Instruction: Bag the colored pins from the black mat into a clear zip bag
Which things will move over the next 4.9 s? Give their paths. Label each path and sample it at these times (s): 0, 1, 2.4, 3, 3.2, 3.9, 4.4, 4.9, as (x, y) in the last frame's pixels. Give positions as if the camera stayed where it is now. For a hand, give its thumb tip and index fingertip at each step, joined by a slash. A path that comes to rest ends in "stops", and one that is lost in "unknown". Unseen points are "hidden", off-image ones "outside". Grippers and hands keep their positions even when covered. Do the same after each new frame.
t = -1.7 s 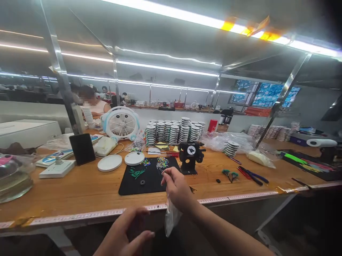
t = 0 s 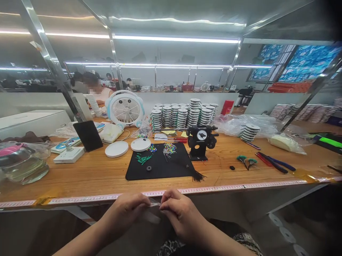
clear plastic zip bag: (151, 226) (142, 214) (112, 174) (115, 174) stops
bunch of green pins: (143, 159) (143, 159) (143, 159) (143, 160) (141, 162) (134, 166) (128, 170) (128, 170)
right hand: (167, 212)/(160, 216) (154, 211)/(156, 220) (135, 153)/(137, 154) (145, 161)/(143, 156) (141, 160)/(142, 158) (141, 155)/(141, 155) (137, 155)/(136, 156) (148, 155)/(149, 158)

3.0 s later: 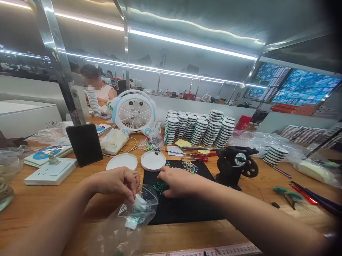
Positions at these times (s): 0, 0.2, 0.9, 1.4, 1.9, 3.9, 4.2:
bunch of green pins: (159, 188) (157, 191) (150, 200) (144, 209) (143, 209) (144, 207) (147, 204)
left hand: (133, 204)/(135, 198) (133, 204)/(135, 199) (140, 204)/(140, 200) (138, 200)/(137, 196) (138, 201)/(136, 198) (140, 200)/(139, 196) (143, 197)/(139, 197)
right hand: (167, 194)/(161, 183) (159, 190)/(159, 185) (160, 182)/(158, 181) (157, 184)/(154, 183) (169, 182)/(167, 184) unknown

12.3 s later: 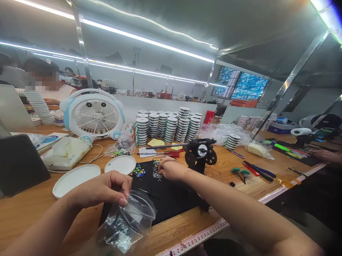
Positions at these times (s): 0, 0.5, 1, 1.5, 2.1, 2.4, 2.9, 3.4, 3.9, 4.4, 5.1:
right hand: (161, 172)/(160, 173) (164, 166)/(163, 167) (163, 168)/(164, 168) (163, 169)/(162, 169) (164, 165)/(164, 167) (165, 169)/(165, 171) (168, 168)/(166, 169) (171, 174)/(167, 175) (170, 171)/(169, 173) stops

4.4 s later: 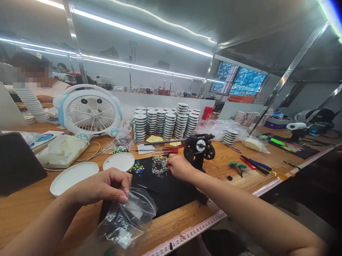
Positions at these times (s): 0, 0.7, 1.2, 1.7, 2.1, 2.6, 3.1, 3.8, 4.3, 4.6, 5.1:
right hand: (169, 167)/(167, 169) (168, 167)/(167, 170) (165, 170)/(166, 172) (168, 165)/(167, 166) (162, 168)/(161, 169) (159, 167)/(158, 168) (164, 161)/(164, 163) (169, 166)/(169, 169) (168, 166)/(166, 167) (171, 168)/(168, 169) (163, 167)/(161, 169)

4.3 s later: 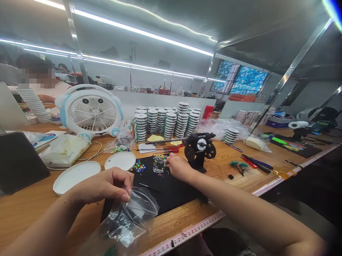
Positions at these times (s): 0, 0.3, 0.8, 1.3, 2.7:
right hand: (169, 165)/(167, 166) (172, 167)/(168, 168) (164, 166)/(162, 168) (164, 165)/(162, 166) (156, 162)/(154, 163)

